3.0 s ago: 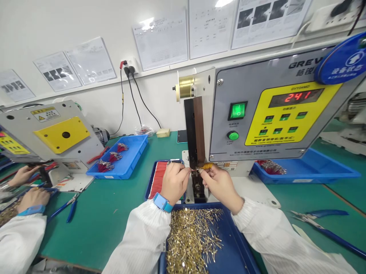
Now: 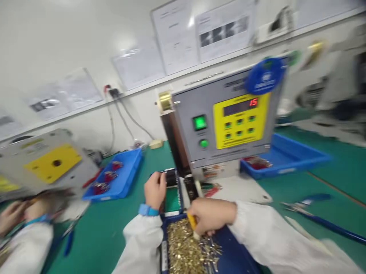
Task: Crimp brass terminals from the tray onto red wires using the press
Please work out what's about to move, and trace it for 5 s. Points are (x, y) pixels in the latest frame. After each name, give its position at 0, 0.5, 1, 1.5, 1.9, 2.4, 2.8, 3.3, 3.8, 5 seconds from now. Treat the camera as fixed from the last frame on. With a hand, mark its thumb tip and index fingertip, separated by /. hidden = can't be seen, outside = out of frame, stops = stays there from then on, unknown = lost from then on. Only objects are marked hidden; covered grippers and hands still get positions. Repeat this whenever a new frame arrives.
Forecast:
brass terminal: hidden hidden (190, 197) (189, 191) (190, 190) (190, 185) (188, 178) stops
small bunch of short wires: hidden hidden (156, 182) (157, 182) (167, 183) (173, 187) (173, 188) (171, 186) stops
left hand: (163, 173)/(163, 179) (152, 185)/(155, 186) (152, 184)/(155, 186) (152, 184)/(155, 186) (163, 183)/(167, 183) (168, 187)/(171, 191) (170, 188)/(172, 191) (168, 186)/(170, 185) (167, 182)/(170, 185) (168, 182)/(170, 185)
right hand: (195, 239)/(198, 230) (197, 232)/(192, 232) (191, 202)/(192, 198) (188, 193)/(192, 189) (190, 191)/(193, 188) (190, 185)/(194, 185) (188, 180)/(192, 181) stops

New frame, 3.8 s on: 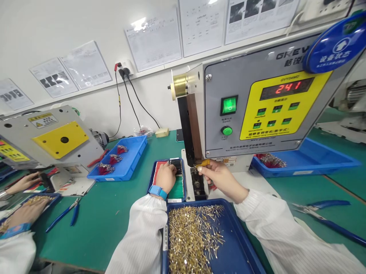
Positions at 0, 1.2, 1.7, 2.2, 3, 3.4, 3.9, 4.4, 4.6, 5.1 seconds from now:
small bunch of short wires: (177, 173) (176, 173) (176, 173) (177, 172) (185, 167) (190, 168) stops
left hand: (172, 170)/(176, 174) (173, 170)/(176, 173) (173, 171)/(176, 174) (173, 171)/(176, 173) (181, 167)/(184, 168) (185, 169)/(189, 168) stops

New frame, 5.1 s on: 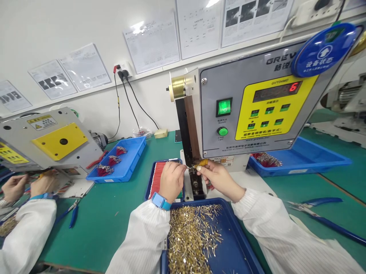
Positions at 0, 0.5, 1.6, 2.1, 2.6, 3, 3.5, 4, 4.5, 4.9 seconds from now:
brass terminal: (195, 166) (194, 166) (194, 167) (195, 166) (194, 166) (195, 166) (206, 163) hidden hidden hidden
small bunch of short wires: (189, 167) (189, 167) (189, 167) (189, 168) (189, 167) (189, 168) (198, 165) hidden hidden hidden
right hand: (197, 166)/(200, 169) (197, 166)/(199, 169) (197, 167)/(199, 169) (198, 166)/(199, 169) (197, 166)/(199, 169) (197, 166)/(199, 170) (212, 163)/(211, 166) (224, 169)/(218, 167) (205, 220)/(205, 214) (194, 227)/(191, 214)

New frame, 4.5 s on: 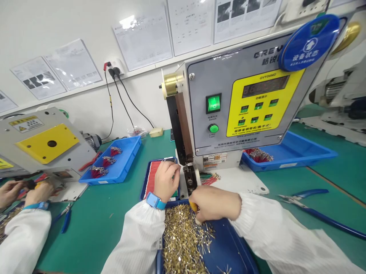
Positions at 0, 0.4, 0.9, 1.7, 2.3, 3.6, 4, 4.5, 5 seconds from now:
brass terminal: hidden hidden hidden hidden hidden hidden (188, 204) (190, 167) (190, 165)
small bunch of short wires: hidden hidden hidden hidden hidden (156, 169) (159, 167) (173, 175) (172, 174)
left hand: (178, 168)/(181, 168) (178, 169)/(182, 169) (178, 168)/(181, 168) (151, 172)/(154, 174) (151, 171)/(155, 173) (153, 170)/(155, 173) (156, 168)/(158, 169) (168, 176)/(171, 178) (167, 173)/(170, 174)
right hand: (200, 218)/(199, 212) (188, 226)/(186, 213) (197, 215)/(198, 214) (189, 209)/(193, 209) (190, 210)/(191, 210) (187, 211)/(187, 212) (189, 208)/(185, 205) (190, 169)/(193, 170) (191, 166)/(193, 170)

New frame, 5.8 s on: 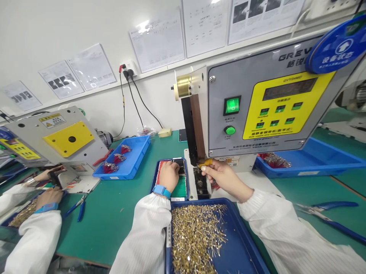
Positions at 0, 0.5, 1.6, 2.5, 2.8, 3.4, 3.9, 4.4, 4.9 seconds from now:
small bunch of short wires: (181, 169) (192, 167) stops
left hand: (176, 167)/(178, 170) (188, 168)/(192, 167) (186, 168)/(192, 168) (187, 167)/(192, 167) stops

